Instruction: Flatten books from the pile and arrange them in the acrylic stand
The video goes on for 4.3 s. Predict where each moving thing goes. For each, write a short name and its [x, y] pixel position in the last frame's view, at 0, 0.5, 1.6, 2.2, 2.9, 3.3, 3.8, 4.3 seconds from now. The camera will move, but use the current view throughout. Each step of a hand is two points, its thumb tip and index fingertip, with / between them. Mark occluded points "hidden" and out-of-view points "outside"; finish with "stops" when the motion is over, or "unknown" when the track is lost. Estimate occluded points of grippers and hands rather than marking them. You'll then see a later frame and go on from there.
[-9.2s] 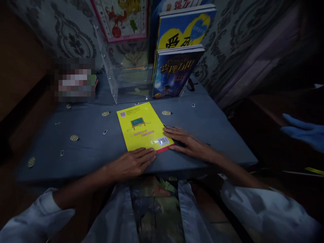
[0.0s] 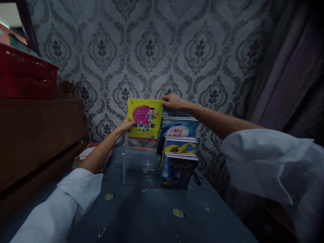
red-brown and white picture puzzle book: [89, 153] [89, 153] [89, 153] [89, 153] [95, 151] [94, 155] [92, 169] [94, 200]
left hand: [138, 124]/[136, 116] [138, 124]/[135, 115] [137, 117]/[134, 115] [119, 121]/[119, 120] [103, 161]/[100, 153] [96, 164]/[99, 158] [93, 184]/[99, 177] [98, 194]/[98, 188]
right hand: [163, 104]/[162, 107] [163, 103]/[161, 106] [162, 102]/[159, 104] [165, 115]/[157, 111] [136, 242]/outside outside outside outside

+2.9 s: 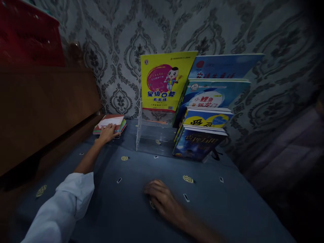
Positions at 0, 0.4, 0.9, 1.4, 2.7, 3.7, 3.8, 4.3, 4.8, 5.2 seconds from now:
red-brown and white picture puzzle book: [110, 123] [110, 126] [109, 138] [114, 162] [126, 186] [181, 199] stops
left hand: [119, 132]/[116, 125] [114, 135]/[116, 130] [113, 150]/[117, 145] [117, 159]/[117, 154] [121, 180]/[118, 166] [172, 189]/[165, 171] [171, 187]/[165, 169] [177, 182]/[174, 166] [193, 185]/[193, 169] [193, 185]/[193, 170]
right hand: [150, 195]/[142, 196] [150, 196]/[141, 198] [150, 198]/[141, 199] [149, 199]/[141, 199] [155, 186]/[149, 178] [189, 180]/[184, 169] [189, 181]/[184, 168] [193, 180]/[187, 165] [196, 180]/[192, 163] [194, 178]/[186, 162]

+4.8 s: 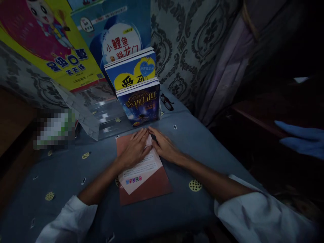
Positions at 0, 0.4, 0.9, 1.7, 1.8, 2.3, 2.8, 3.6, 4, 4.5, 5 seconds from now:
left hand: [151, 146]/[150, 131] [151, 146]/[150, 132] [142, 145]/[140, 134] [130, 147]/[132, 137] [130, 146]/[131, 137] [129, 146]/[131, 137] [130, 146]/[132, 137] [132, 148]/[132, 136] [143, 148]/[143, 135] [148, 152]/[153, 141] [155, 176]/[163, 165]
right hand: [153, 140]/[146, 126] [150, 139]/[141, 129] [150, 142]/[143, 134] [151, 147]/[144, 138] [148, 149]/[142, 140] [133, 149]/[130, 137] [144, 141]/[139, 134] [147, 138]/[140, 133] [149, 134]/[141, 131] [150, 134]/[141, 131] [150, 137]/[140, 132]

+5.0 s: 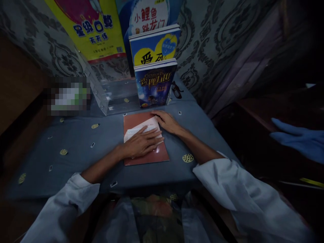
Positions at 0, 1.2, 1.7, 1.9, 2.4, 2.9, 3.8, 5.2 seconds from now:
red-brown and white picture puzzle book: [144, 137] [144, 134] [143, 133] [142, 133] [142, 133] [141, 134] [142, 134] [147, 143]
left hand: [157, 146]/[165, 140] [158, 158]/[166, 148] [158, 158]/[164, 152] [158, 159]/[163, 152] [152, 161]/[161, 155] [125, 165]/[136, 159] [121, 167]/[130, 161] [137, 178]/[139, 153]
right hand: [156, 117]/[148, 112] [158, 125]/[150, 122] [170, 149]/[159, 143] [173, 158]/[162, 151] [174, 162]/[161, 155] [173, 162]/[161, 156] [128, 142]/[121, 137] [158, 172]/[149, 150]

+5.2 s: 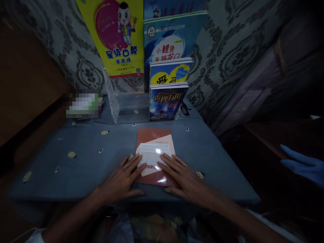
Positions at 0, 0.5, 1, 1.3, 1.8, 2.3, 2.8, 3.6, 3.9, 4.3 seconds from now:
red-brown and white picture puzzle book: [155, 155] [160, 175] [164, 141] [157, 131] [152, 148] [153, 148] [152, 148] [150, 149] [150, 148] [152, 147]
left hand: [142, 192]/[147, 165] [135, 200]/[148, 187] [137, 143]/[142, 139] [135, 135]/[136, 129] [135, 144]/[135, 140] [142, 136]/[143, 129] [155, 134]/[157, 126] [153, 132]/[153, 125] [161, 138]/[165, 131] [170, 158]/[177, 151]
right hand: [165, 188]/[157, 163] [182, 213]/[166, 195] [173, 148]/[168, 148] [170, 145]/[165, 138] [165, 151]/[163, 145] [160, 140]/[157, 134] [158, 137]/[155, 129] [162, 130]/[158, 124] stops

